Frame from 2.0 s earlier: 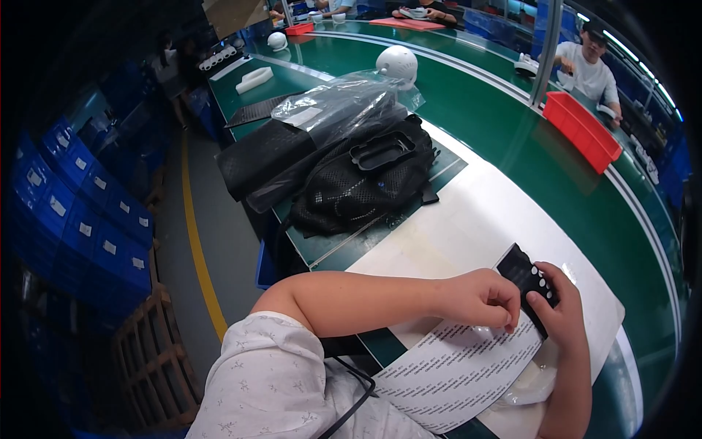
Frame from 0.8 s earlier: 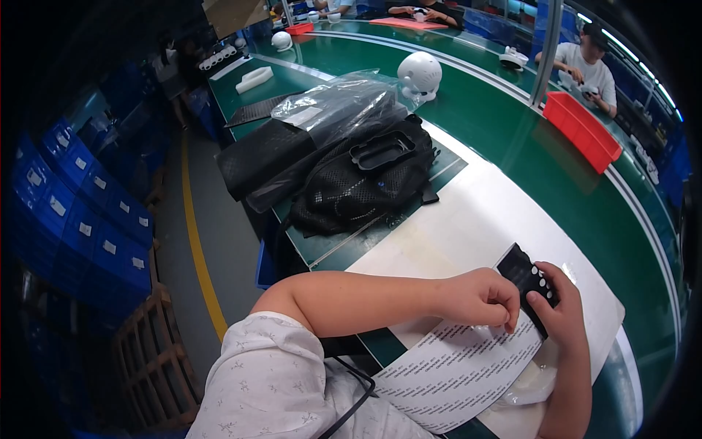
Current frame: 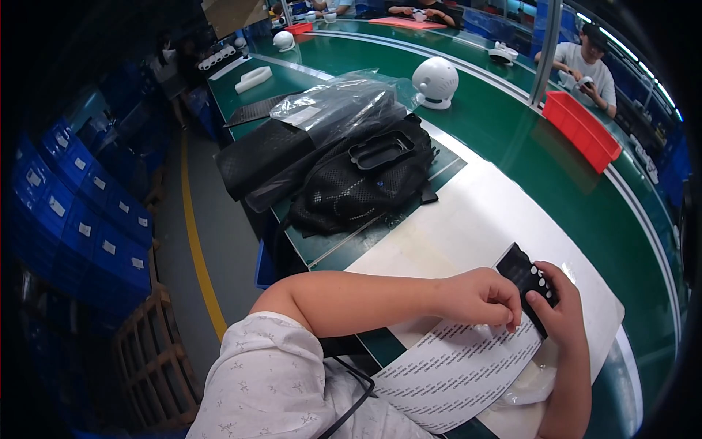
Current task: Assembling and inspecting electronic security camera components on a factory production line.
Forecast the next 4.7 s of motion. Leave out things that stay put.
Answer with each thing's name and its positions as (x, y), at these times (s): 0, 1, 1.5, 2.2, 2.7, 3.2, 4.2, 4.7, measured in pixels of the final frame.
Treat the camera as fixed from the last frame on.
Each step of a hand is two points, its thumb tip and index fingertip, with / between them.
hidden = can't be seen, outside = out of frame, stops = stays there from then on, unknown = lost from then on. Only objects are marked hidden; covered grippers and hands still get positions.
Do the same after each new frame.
left hand: (504, 318)/(510, 326) (509, 316)/(509, 324) (501, 318)/(506, 326) (504, 320)/(509, 327) (507, 316)/(507, 323) (498, 318)/(510, 321) (514, 305)/(515, 318) (509, 302)/(523, 307)

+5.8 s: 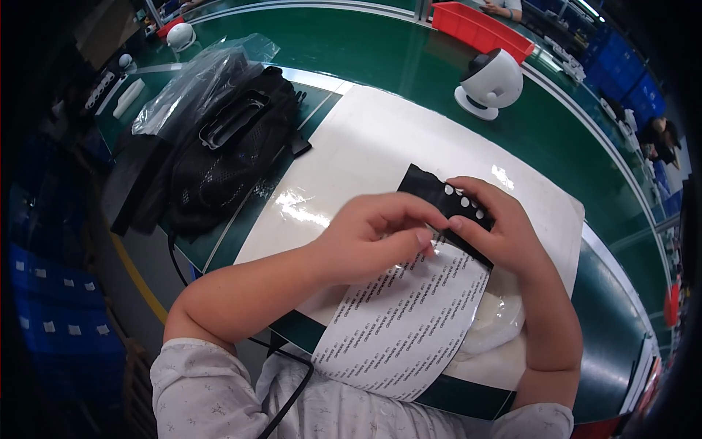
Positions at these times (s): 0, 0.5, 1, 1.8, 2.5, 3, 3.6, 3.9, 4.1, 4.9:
black adhesive pad sheet with white printed backing: (420, 293) (417, 280) (417, 309) (413, 381) (443, 358) (446, 370) (455, 372) (446, 388) (449, 388) (453, 379)
white round security camera with ring base: (490, 82) (490, 82) (490, 82) (510, 320) (514, 302) stops
left hand: (426, 242)/(442, 229) (425, 221)/(424, 177) (435, 271)/(443, 228) (418, 347)/(438, 331) (374, 326)/(342, 276) (410, 344)/(412, 306) (418, 345)/(423, 303) (422, 369)/(439, 322) (424, 373)/(441, 333) (426, 370)/(424, 356)
right hand: (459, 226)/(455, 184) (458, 231)/(452, 187) (497, 137)/(508, 122) (555, 311)/(550, 289) (374, 438)/(368, 407) outside/(446, 432) outside/(499, 431) (450, 401)/(520, 368) (433, 430)/(527, 383) (486, 405)/(524, 385)

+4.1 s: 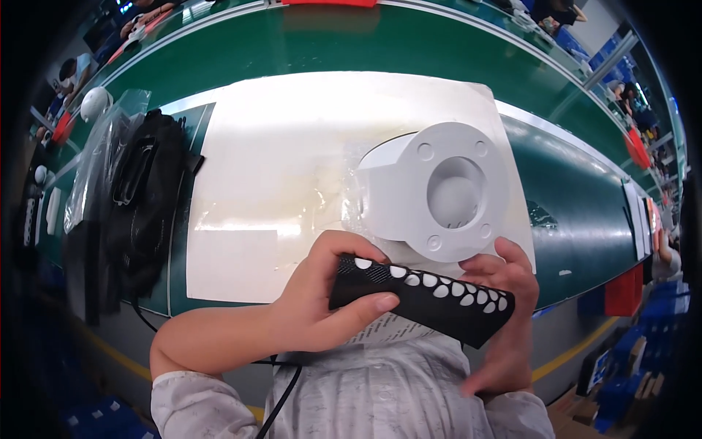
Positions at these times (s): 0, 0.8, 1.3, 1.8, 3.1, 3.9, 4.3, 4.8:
black adhesive pad sheet with white printed backing: (419, 306) (425, 297) (424, 308) (417, 309) (419, 296) stops
small round black rubber pad: hidden hidden hidden (513, 276) (432, 155) stops
small round black rubber pad: hidden hidden hidden (431, 273) (494, 114) (446, 137) (482, 145) (484, 155)
left hand: (386, 303)/(374, 254) (392, 301)/(383, 288) (388, 319)/(393, 301) (390, 322)/(391, 303) (376, 292)/(387, 274) (377, 290)/(389, 269) (382, 291)/(386, 271) (378, 287)/(385, 270)
right hand: (438, 358)/(503, 264) (476, 307)/(506, 269) (440, 323)/(452, 317) (427, 322)/(462, 284) (502, 170)/(527, 87) (465, 214)/(447, 183) (453, 250)/(451, 241) (441, 296)/(442, 256)

